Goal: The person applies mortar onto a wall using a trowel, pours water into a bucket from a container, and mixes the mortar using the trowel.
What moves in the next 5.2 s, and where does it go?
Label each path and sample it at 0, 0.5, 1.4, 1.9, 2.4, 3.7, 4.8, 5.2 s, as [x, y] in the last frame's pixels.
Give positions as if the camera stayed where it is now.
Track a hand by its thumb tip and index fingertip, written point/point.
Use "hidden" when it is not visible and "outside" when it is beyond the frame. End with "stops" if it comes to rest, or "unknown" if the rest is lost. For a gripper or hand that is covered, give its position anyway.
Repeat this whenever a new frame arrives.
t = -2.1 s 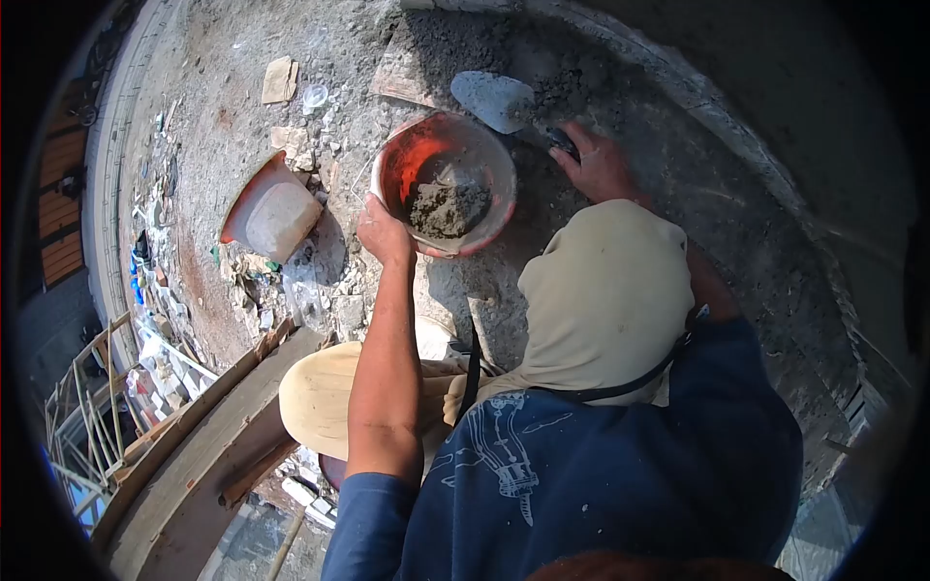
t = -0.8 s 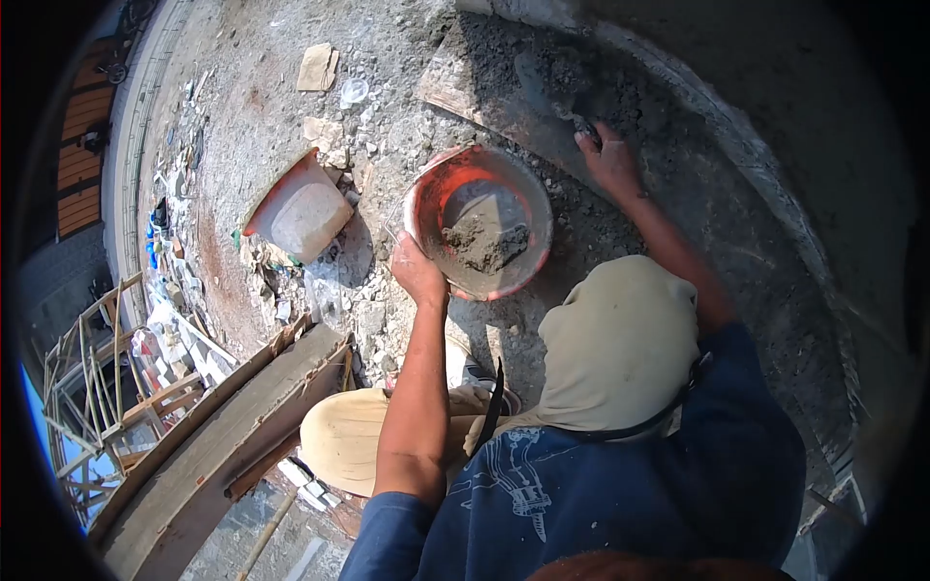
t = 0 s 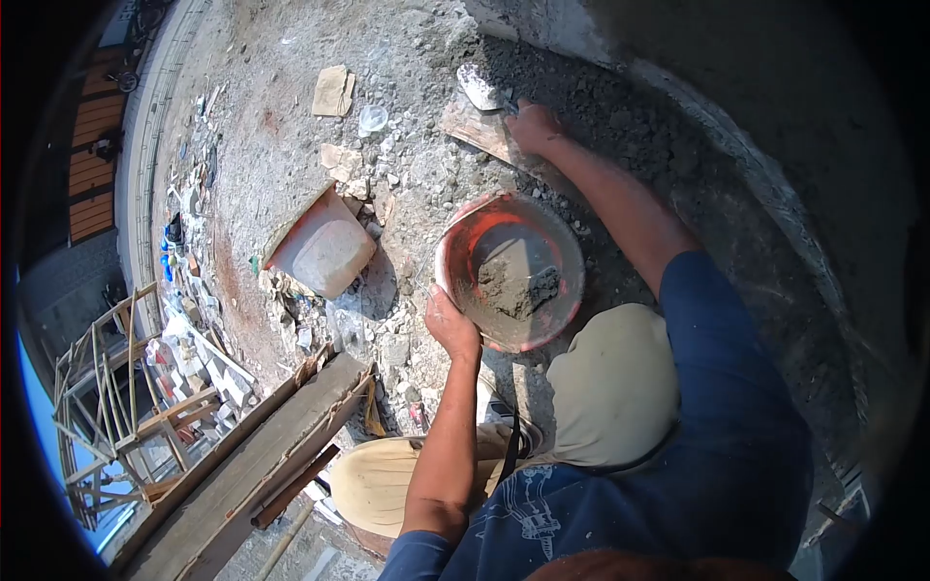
orange mortar bucket with wire handle: [510, 272] [508, 273] [511, 273] [511, 271] [514, 273] [540, 261] stops
steel trowel with black handle: [487, 94] [483, 69] [536, 157] [552, 119] [591, 113] [677, 197] [598, 179] [618, 218]
left hand: [436, 286]/[452, 291] [435, 290]/[453, 297] [439, 286]/[454, 294] [437, 287]/[452, 294] [439, 286]/[457, 292] [469, 254]/[478, 258] [462, 263]/[474, 263] [459, 264]/[474, 262]
right hand: [508, 117]/[525, 103] [475, 82]/[472, 95] [558, 165]/[557, 178] [556, 132]/[552, 144] [594, 122]/[583, 137] [681, 240]/[694, 224] [639, 218]/[650, 201] [650, 245]/[655, 224]

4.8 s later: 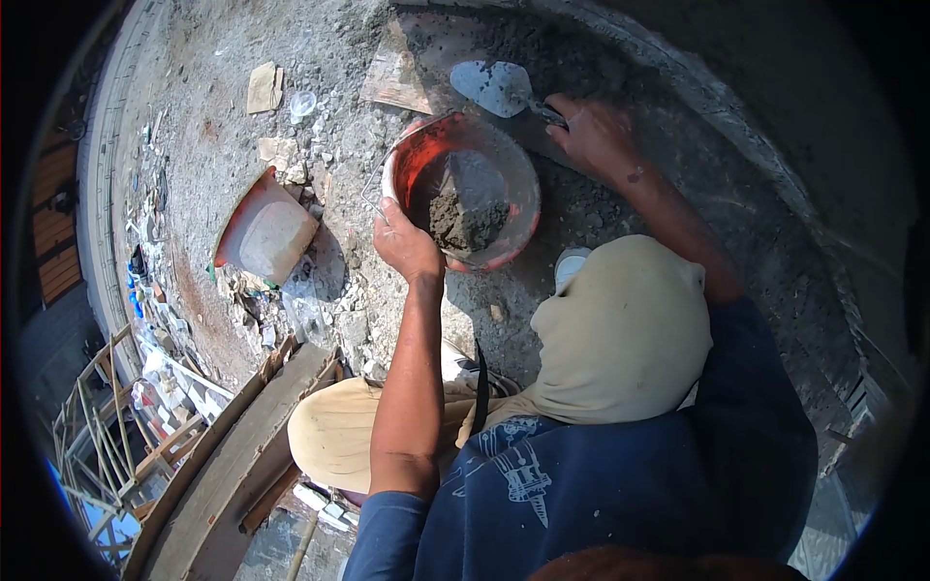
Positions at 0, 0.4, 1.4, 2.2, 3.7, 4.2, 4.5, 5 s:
steel trowel with black handle: [509, 96] [546, 141] [547, 112] [556, 74] [621, 186] [658, 126] [658, 127] [640, 207]
right hand: [559, 124]/[567, 108] [584, 161]/[587, 142] [582, 152]/[589, 131] [565, 81]/[557, 99] [656, 210]/[662, 190] [682, 152]/[694, 138] [683, 169]/[695, 150] [673, 227]/[679, 211]

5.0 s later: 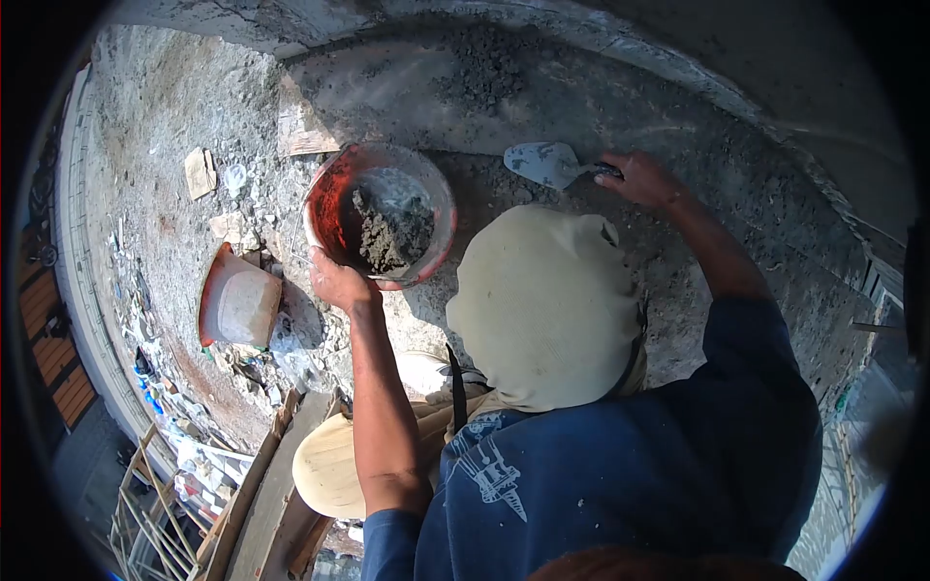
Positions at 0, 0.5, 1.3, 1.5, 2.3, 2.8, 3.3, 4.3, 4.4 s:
orange mortar bucket with wire handle: [381, 215] [380, 215] [382, 216] [382, 214] [381, 217] [383, 215] [372, 225] [407, 186] [419, 172]
steel trowel with black handle: [559, 167] [578, 98] [499, 89] [505, 67] [421, 106] [494, 94] [560, 90] [583, 128] [615, 117]
left hand: [309, 249]/[328, 241] [308, 251]/[331, 245] [312, 249]/[333, 244] [313, 248]/[335, 244] [312, 252]/[332, 246] [318, 246]/[332, 245] [359, 267]/[375, 270] [390, 248]/[401, 243] [400, 237]/[410, 232]
right hand: [599, 175]/[602, 156] [594, 133]/[604, 121] [534, 98]/[543, 81] [525, 78]/[541, 63] [442, 125]/[453, 115] [507, 133]/[518, 134] [573, 101]/[563, 116] [600, 153]/[611, 150] [622, 151]/[629, 155]

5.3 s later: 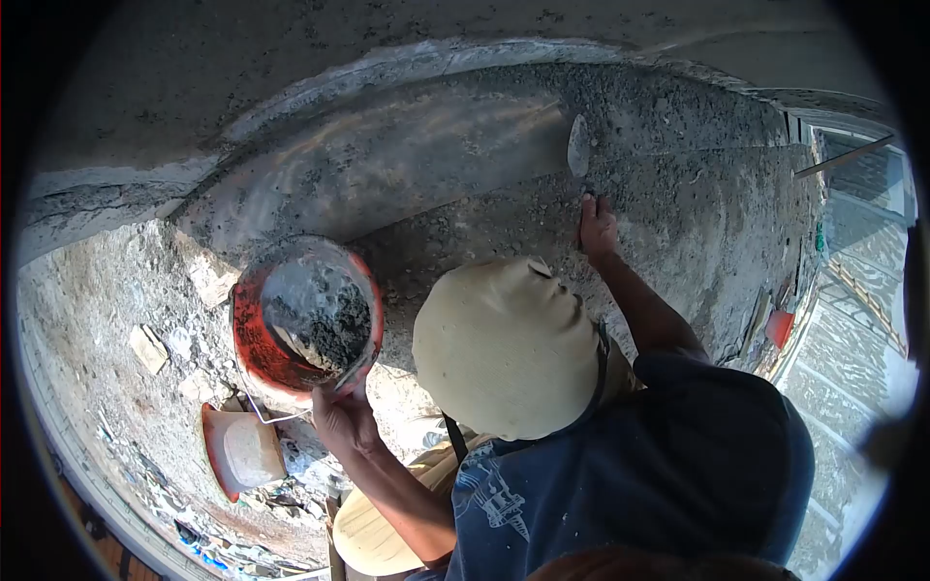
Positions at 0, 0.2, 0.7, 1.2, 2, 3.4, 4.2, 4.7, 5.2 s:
orange mortar bucket with wire handle: [307, 318] [295, 362] outside hidden [865, 432] [669, 210] [636, 228] stops
steel trowel with black handle: [580, 157] [509, 174] [663, 317] [827, 364] [818, 225] [701, 128] [639, 131] [609, 116] [557, 97]
left hand: [326, 382]/[319, 358] [309, 438]/[314, 405] outside unknown
right hand: [574, 198]/[578, 200] [535, 197]/[542, 211] [707, 343]/[696, 309] [828, 380]/[822, 392] [830, 240]/[821, 227] [716, 145]/[711, 130] [663, 135]/[650, 120] [633, 137]/[620, 121] [568, 114]/[562, 114]

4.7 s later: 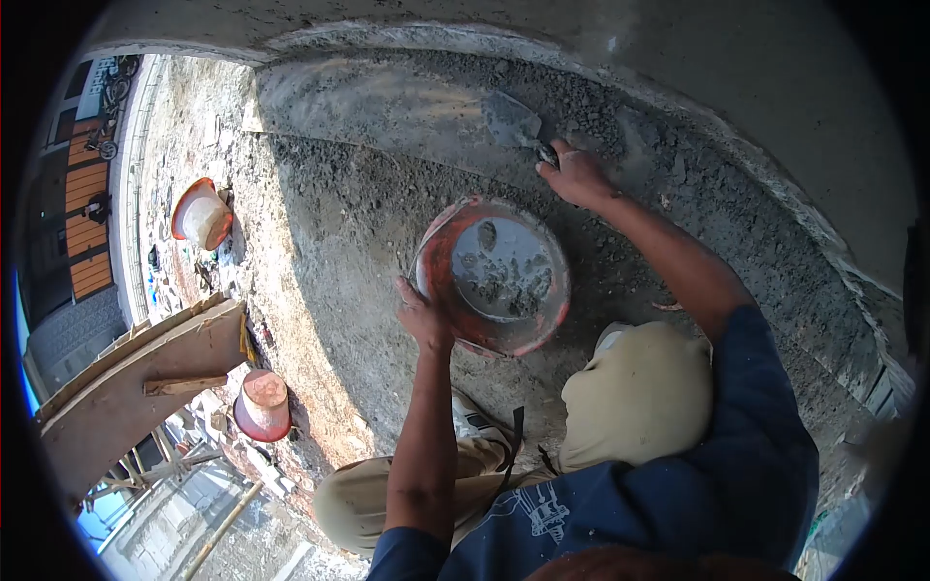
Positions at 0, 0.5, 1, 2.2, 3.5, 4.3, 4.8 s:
orange mortar bucket with wire handle: [491, 276] [489, 279] [491, 279] [521, 262] [530, 260] [522, 262] [517, 265]
steel trowel with black handle: [520, 128] [466, 88] [502, 102] [601, 141] [620, 133] [523, 142] [622, 157]
left hand: [431, 280]/[398, 278] [433, 280]/[398, 279] [428, 280]/[398, 279] [431, 258]/[429, 265] [433, 245]/[460, 252] [456, 265]/[420, 255] [460, 269]/[420, 264]
right hand: [540, 165]/[554, 148] [461, 105]/[481, 112] [498, 119]/[497, 130] [623, 167]/[636, 147] [648, 160]/[662, 147] [551, 159]/[562, 140] [625, 176]/[619, 192]

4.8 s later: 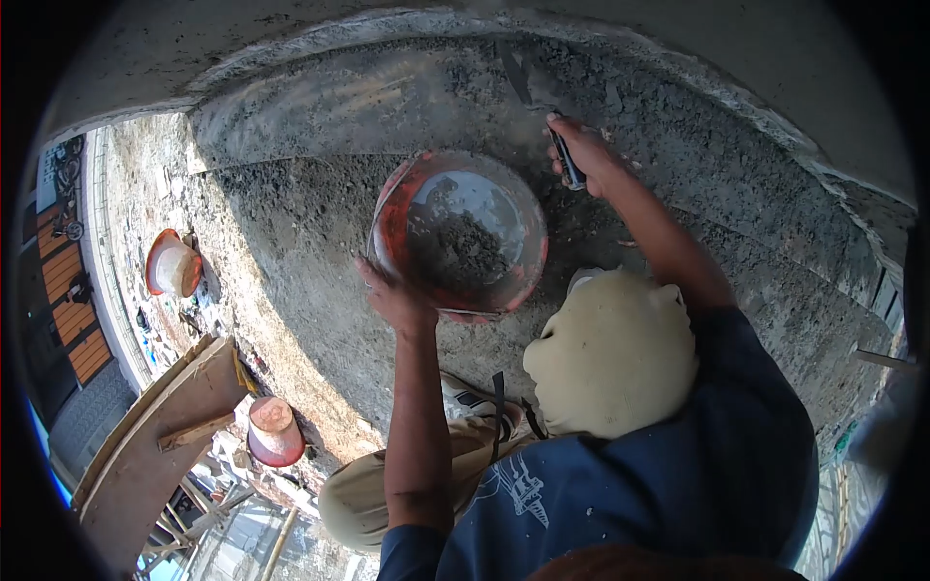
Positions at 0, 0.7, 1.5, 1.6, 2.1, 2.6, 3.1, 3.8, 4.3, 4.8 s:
steel trowel with black handle: [541, 97] [658, 146] [630, 140] [631, 173] [629, 179] [618, 185] [608, 121] [634, 125] [653, 173] [678, 139]
left hand: [401, 252]/[365, 256] [377, 258]/[368, 251] [381, 260]/[370, 253] [386, 259]/[359, 254] [385, 257]/[366, 255] [386, 258]/[364, 255] [396, 259]/[365, 254] [386, 260]/[364, 254] [392, 256]/[374, 250] [389, 246]/[384, 251]
right hand: [546, 116]/[547, 135] [654, 176]/[639, 182] [633, 174]/[633, 181] [638, 226]/[643, 221] [614, 226]/[625, 218] [616, 230]/[631, 219] [612, 151]/[614, 153] [632, 149]/[624, 155] [673, 197]/[685, 188] [681, 169]/[695, 165]

